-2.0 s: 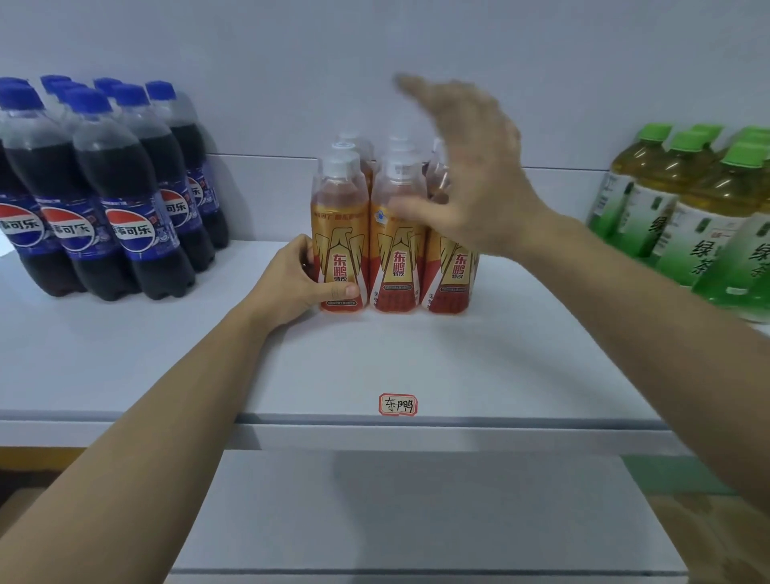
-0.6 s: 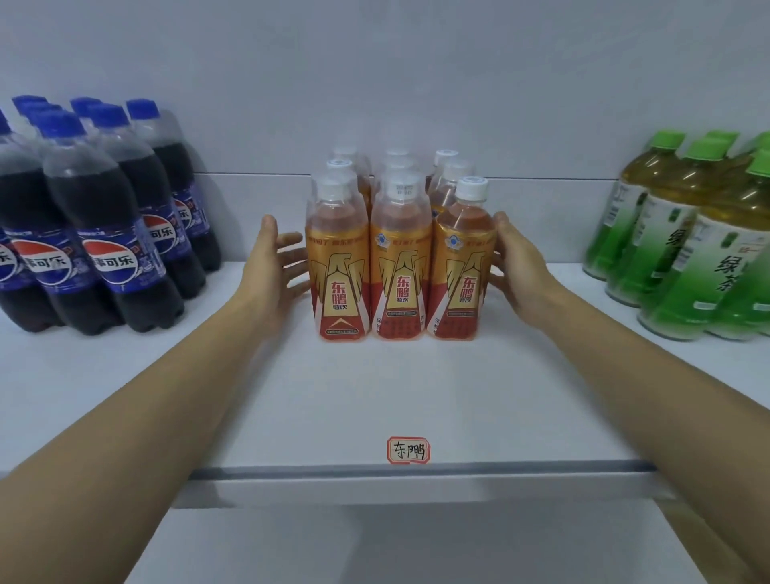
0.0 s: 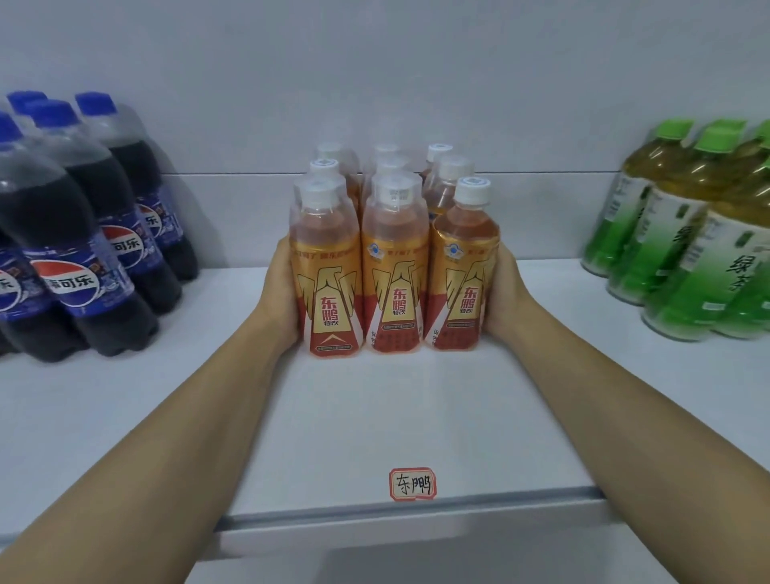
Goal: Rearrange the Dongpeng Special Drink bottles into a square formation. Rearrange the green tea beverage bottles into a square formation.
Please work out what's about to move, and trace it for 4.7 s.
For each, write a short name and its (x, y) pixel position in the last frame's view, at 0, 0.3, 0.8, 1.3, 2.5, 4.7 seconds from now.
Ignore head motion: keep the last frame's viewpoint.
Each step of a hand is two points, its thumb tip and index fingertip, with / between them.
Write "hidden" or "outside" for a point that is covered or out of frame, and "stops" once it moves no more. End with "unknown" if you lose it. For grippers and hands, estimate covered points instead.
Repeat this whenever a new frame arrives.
green tea bottle: (719, 255) (719, 255) (719, 255) (719, 255) (719, 255) (672, 265)
green tea bottle: hidden hidden hidden hidden outside (742, 245)
left hand: (305, 223)/(348, 236) (305, 226)/(346, 238) (306, 224)/(345, 238) (297, 223)/(348, 234) (644, 290)/(634, 289) (606, 215)/(632, 224)
right hand: (471, 223)/(430, 232) (474, 225)/(431, 233) (473, 224)/(430, 233) (487, 220)/(431, 229) outside outside/(746, 197)

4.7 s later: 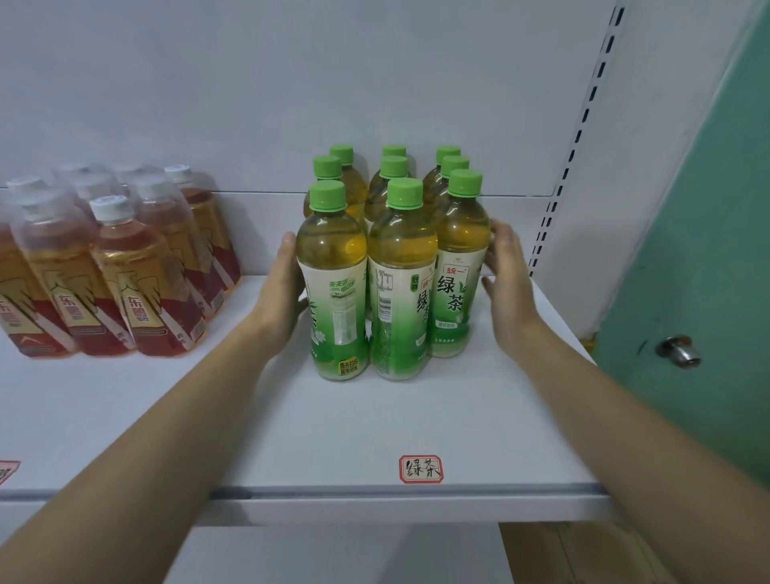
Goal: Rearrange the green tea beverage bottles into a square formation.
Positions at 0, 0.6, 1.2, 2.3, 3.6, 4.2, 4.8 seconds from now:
green tea bottle: (334, 284) (337, 273) (336, 271) (332, 270) (332, 271) (328, 271) (336, 268)
green tea bottle: (402, 283) (399, 275) (398, 267) (396, 266) (397, 268) (397, 268) (403, 265)
left hand: (298, 235)/(347, 245) (379, 357)/(345, 270) (369, 338)/(323, 276) (361, 341)/(327, 295) (360, 335)/(325, 296) (355, 319)/(324, 292) (315, 255)/(356, 267)
right hand: (499, 222)/(476, 222) (383, 344)/(464, 252) (420, 300)/(501, 255) (365, 201)/(354, 190) (433, 166)/(437, 155) (471, 178)/(472, 166) (464, 250)/(432, 260)

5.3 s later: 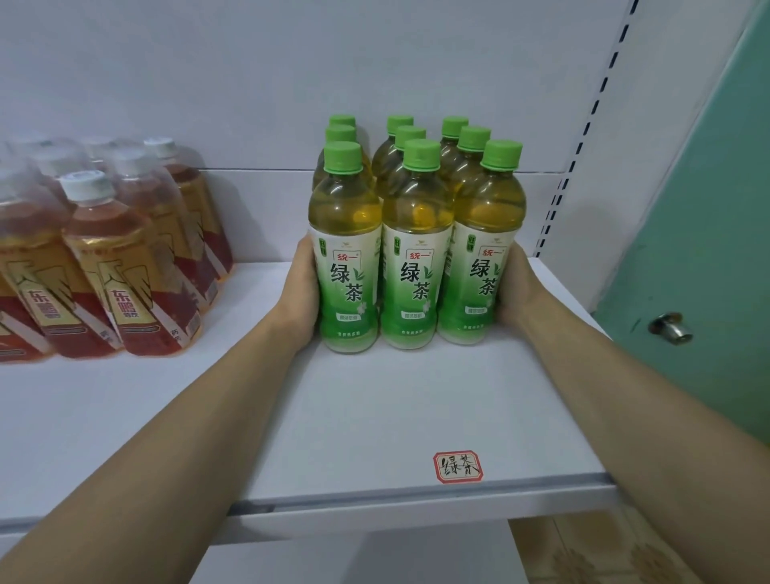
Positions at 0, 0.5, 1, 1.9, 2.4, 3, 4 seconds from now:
left hand: (321, 235)/(369, 246) (321, 234)/(369, 244) (320, 234)/(371, 246) (312, 241)/(366, 245) (307, 231)/(359, 242) (316, 233)/(363, 248) (294, 305)/(301, 299)
right hand: (475, 229)/(446, 242) (476, 227)/(451, 243) (477, 226)/(449, 244) (486, 224)/(448, 234) (483, 217)/(442, 227) (477, 225)/(448, 244) (484, 259)/(476, 256)

